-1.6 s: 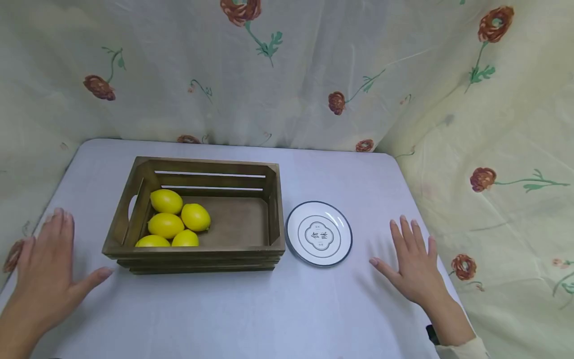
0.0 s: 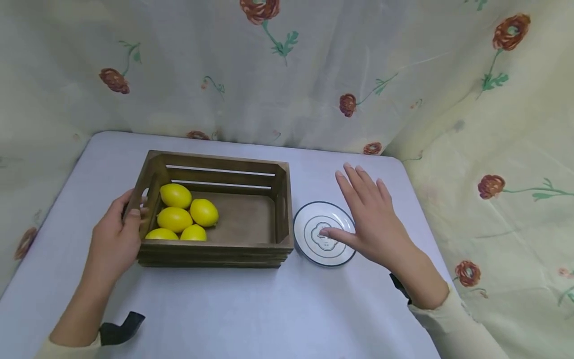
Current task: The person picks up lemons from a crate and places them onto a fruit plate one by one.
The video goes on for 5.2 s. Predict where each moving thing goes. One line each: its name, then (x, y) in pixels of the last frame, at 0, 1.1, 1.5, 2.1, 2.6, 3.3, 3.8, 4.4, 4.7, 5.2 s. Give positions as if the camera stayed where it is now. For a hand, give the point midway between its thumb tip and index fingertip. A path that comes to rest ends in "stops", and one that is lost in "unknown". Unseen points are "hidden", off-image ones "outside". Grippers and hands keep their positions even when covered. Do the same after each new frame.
yellow lemon: (205, 212) (205, 212) (205, 212) (200, 218) (204, 219) (201, 221) (203, 216) (214, 225) (233, 218) (287, 196)
left hand: (150, 196) (156, 198) (154, 197) (153, 196) (160, 200) stops
right hand: (335, 202) (228, 194) (210, 203) (211, 213) (220, 217) (216, 219) (216, 213) (222, 219) (240, 216) (289, 195)

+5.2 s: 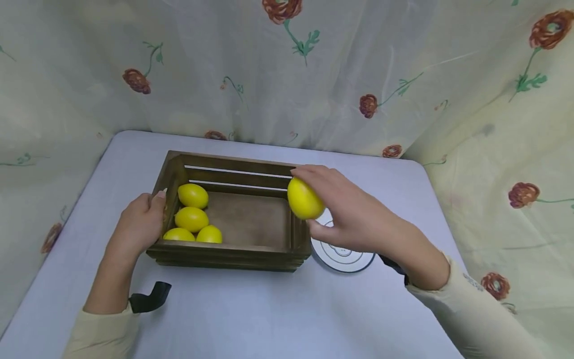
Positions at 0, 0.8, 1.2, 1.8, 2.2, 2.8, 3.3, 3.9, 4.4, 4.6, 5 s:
yellow lemon: (306, 198) (354, 220) (360, 233) (357, 238) (349, 237) stops
right hand: (307, 197) (356, 220) (361, 228) (358, 232) (356, 231) (354, 231) (357, 226) (346, 197) (300, 178) (275, 176) (226, 194)

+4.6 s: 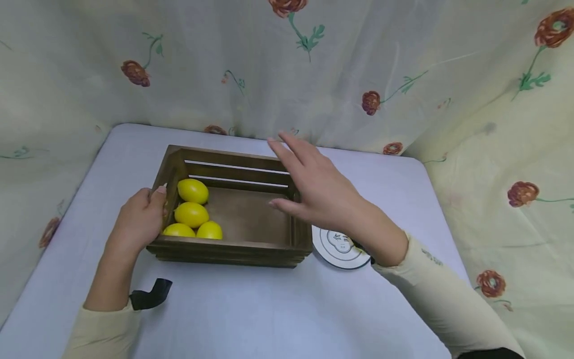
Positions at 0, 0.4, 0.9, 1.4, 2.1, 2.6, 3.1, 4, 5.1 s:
yellow lemon: (191, 214) (191, 214) (191, 214) (186, 215) (194, 220) (195, 222) (196, 223) (202, 221) (201, 219)
right hand: (278, 173) (228, 191) (208, 215) (202, 217) (210, 215) (212, 220) (213, 221) stops

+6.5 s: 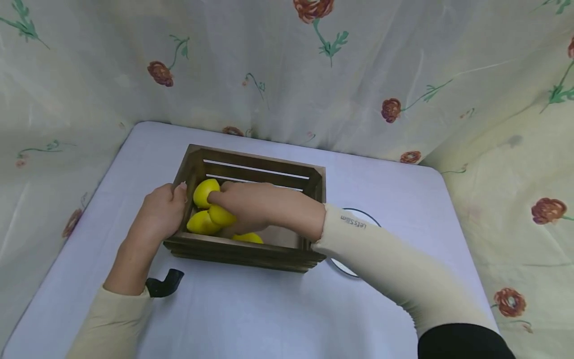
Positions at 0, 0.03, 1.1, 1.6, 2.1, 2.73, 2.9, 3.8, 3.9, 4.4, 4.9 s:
yellow lemon: (222, 213) (223, 213) (318, 216) (357, 215) (375, 208) (361, 218) (359, 221) (355, 220) stops
right hand: (234, 217) (235, 216) (318, 219) (355, 215) (371, 208) (360, 217) (358, 219) (354, 217) (355, 217) (353, 195) (335, 177)

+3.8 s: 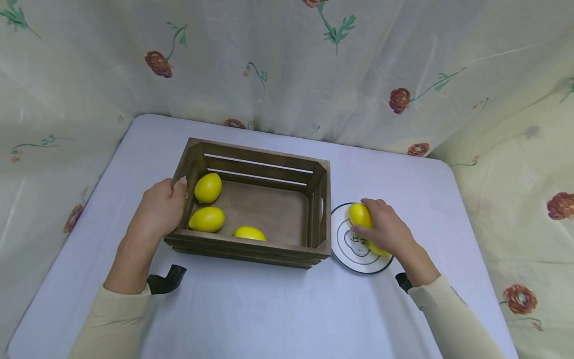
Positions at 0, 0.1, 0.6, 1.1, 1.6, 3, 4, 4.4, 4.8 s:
yellow lemon: (249, 234) (249, 234) (249, 234) (249, 234) (249, 234) (240, 233) (240, 234) (241, 231) (245, 220)
right hand: (359, 213) (359, 212) (359, 190) (339, 172) (280, 174) (250, 228) (253, 231) (254, 227) (255, 220)

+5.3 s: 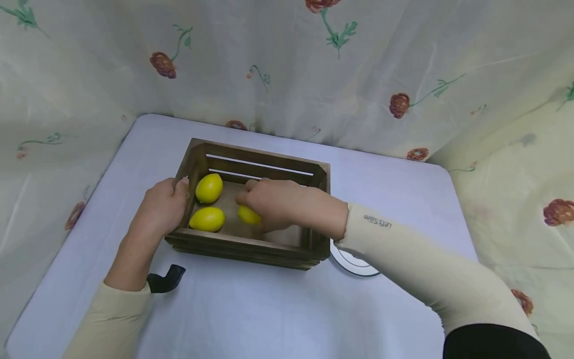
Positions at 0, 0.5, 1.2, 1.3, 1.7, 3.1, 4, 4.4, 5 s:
yellow lemon: (249, 214) (281, 208) (354, 205) (360, 208) (358, 221) (341, 223) (343, 222) (343, 222) (344, 227)
right hand: (260, 215) (285, 209) (352, 206) (358, 209) (357, 219) (345, 220) (348, 219) (347, 218) (356, 204)

